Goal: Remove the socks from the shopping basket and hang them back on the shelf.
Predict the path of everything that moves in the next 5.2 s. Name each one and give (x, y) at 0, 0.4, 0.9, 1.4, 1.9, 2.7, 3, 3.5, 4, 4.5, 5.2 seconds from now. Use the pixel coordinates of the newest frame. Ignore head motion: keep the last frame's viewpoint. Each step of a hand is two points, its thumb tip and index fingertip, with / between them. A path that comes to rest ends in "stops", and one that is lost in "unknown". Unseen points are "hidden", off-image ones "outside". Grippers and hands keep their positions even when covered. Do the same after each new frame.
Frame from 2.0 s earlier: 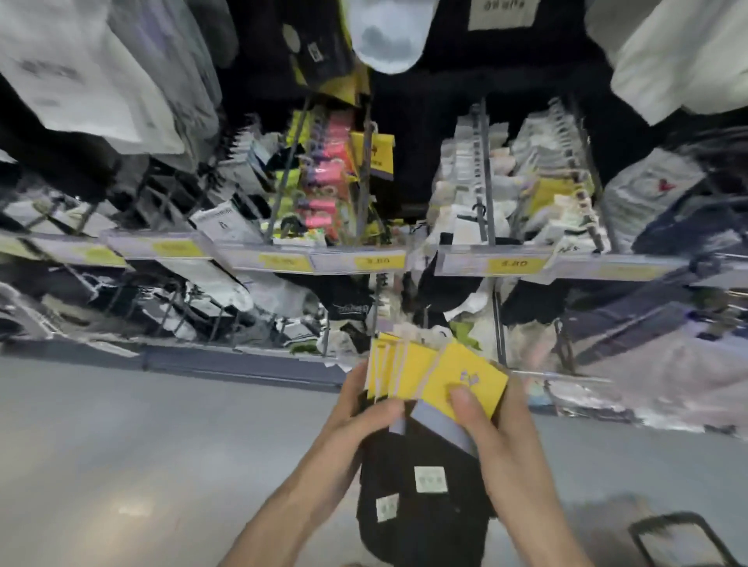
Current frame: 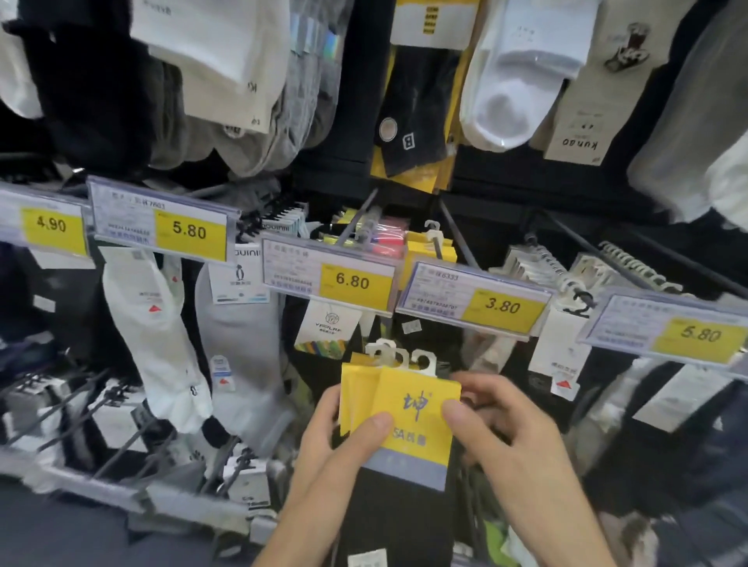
black socks with yellow label: (403, 479) (447, 502) (479, 370) (428, 336) (432, 339) (432, 339) hidden hidden hidden hidden hidden
black socks with yellow label: (361, 397) (391, 470) (382, 483) (392, 486) (397, 489) (404, 505) (462, 420) (438, 350) (435, 342) (438, 336) (438, 336)
black socks with yellow label: (347, 397) (370, 421) (364, 424) (358, 428) (352, 431) (362, 400) (367, 474) (381, 475) (397, 469) (401, 473) (468, 397)
left hand: (396, 430)/(388, 395) (412, 443)/(400, 399) (375, 424)/(378, 390) (385, 429)/(392, 400) (357, 393)/(381, 389) (378, 408)/(392, 402) (349, 395)/(366, 380) (363, 398)/(383, 396) (371, 397)/(396, 393) (388, 398)/(400, 389) (421, 461)/(423, 432)
right hand: (442, 417)/(442, 382) (450, 454)/(452, 408) (468, 319)/(485, 274) (444, 328)/(459, 317) (406, 418)/(421, 370) (430, 437)/(433, 408) (485, 335)/(488, 321) (451, 308)/(450, 291) (451, 311)/(454, 290) (425, 393)/(423, 367) (482, 327)/(481, 297)

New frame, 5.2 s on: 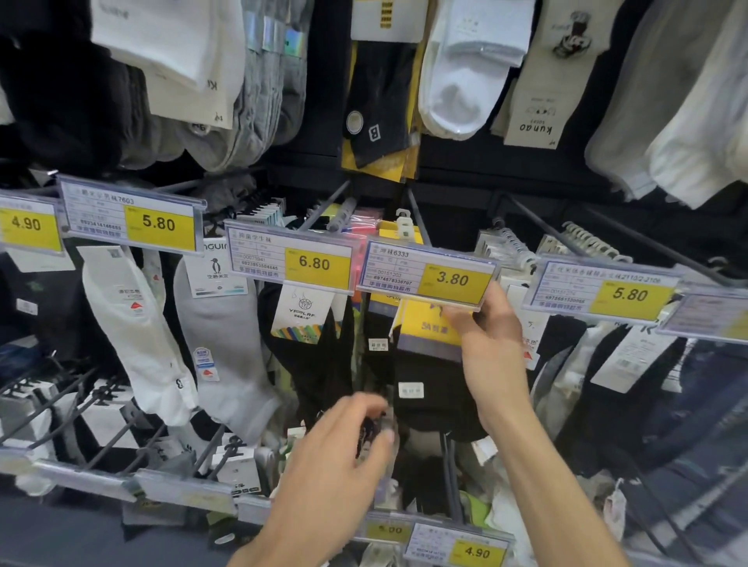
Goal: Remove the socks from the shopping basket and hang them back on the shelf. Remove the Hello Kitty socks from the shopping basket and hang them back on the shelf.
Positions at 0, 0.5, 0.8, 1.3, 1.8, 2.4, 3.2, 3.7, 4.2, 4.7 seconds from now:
black socks with yellow label: (432, 368) (403, 336) (394, 338) stops
left hand: (392, 430)/(395, 405) (410, 473)/(410, 448) (459, 496)/(464, 497) outside unknown
right hand: (446, 305)/(444, 276) (409, 293)/(405, 280) (484, 421)/(477, 375) outside unknown

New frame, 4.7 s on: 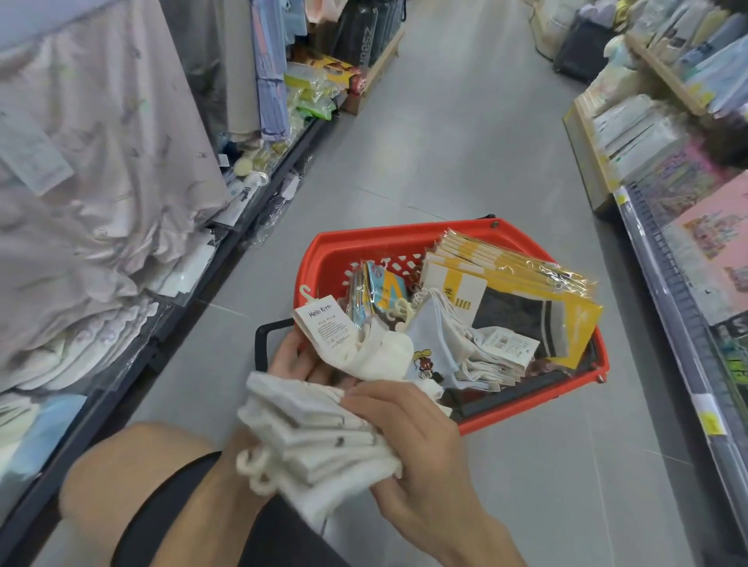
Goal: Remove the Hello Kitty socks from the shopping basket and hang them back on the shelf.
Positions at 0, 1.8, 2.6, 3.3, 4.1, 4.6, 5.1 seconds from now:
dotted Hello Kitty socks: (345, 468) hidden hidden hidden outside hidden hidden
right hand: (361, 429)/(343, 397) outside unknown

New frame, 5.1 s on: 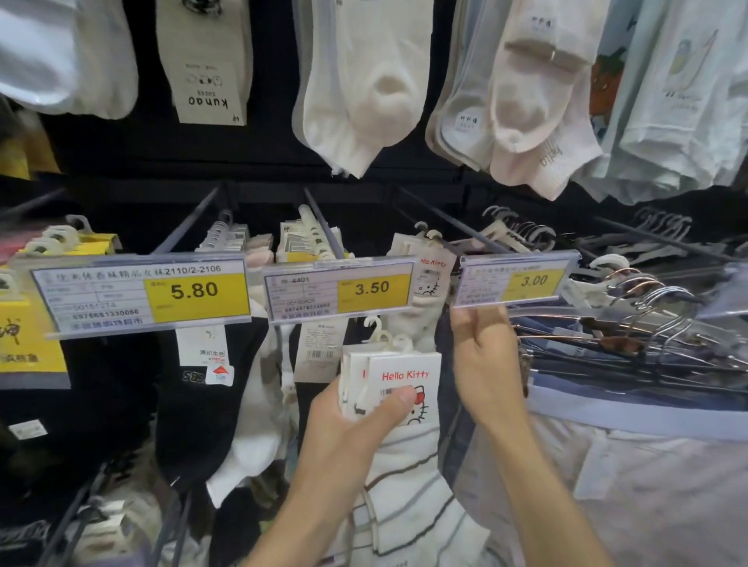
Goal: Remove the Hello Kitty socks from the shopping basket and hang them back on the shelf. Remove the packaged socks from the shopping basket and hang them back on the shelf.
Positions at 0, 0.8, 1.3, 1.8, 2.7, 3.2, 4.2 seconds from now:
striped Hello Kitty socks: (407, 468) (465, 483) (447, 344) (435, 335) (429, 363) (429, 363) hidden
plain white Hello Kitty socks: (354, 403) (385, 459) (390, 459) (390, 459) (467, 394) (431, 342) hidden
left hand: (417, 397)/(411, 357) (416, 386)/(417, 370) (416, 384)/(409, 372) (397, 422)/(409, 384) (400, 404)/(428, 407) (398, 424)/(424, 430) outside
right hand: (454, 304)/(446, 294) (474, 376)/(470, 355) (471, 305)/(462, 300) (462, 300)/(463, 304) (498, 319)/(500, 297) (462, 297)/(462, 301) outside

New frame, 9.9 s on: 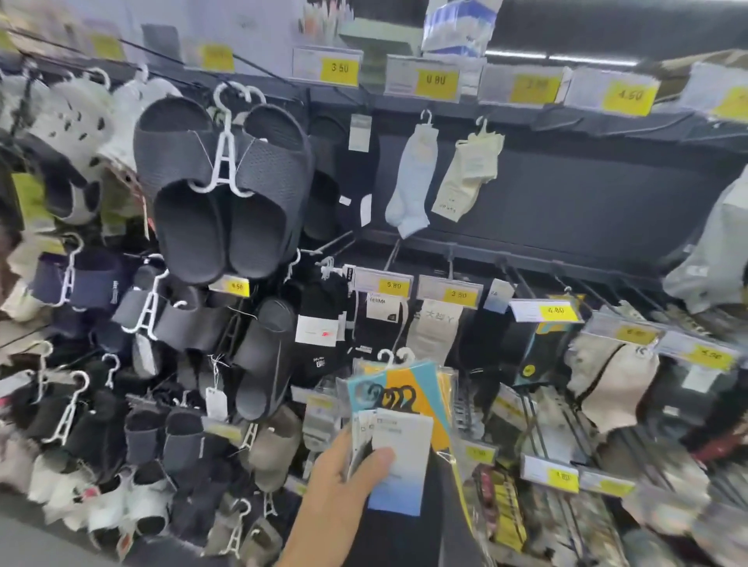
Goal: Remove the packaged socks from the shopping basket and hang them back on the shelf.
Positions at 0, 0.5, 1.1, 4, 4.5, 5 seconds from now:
socks in teal and orange packets: hidden hidden (473, 418) (475, 406) (504, 414) (558, 442)
black socks with white and blue 7A label: hidden hidden (480, 525) hidden (509, 316) (509, 316)

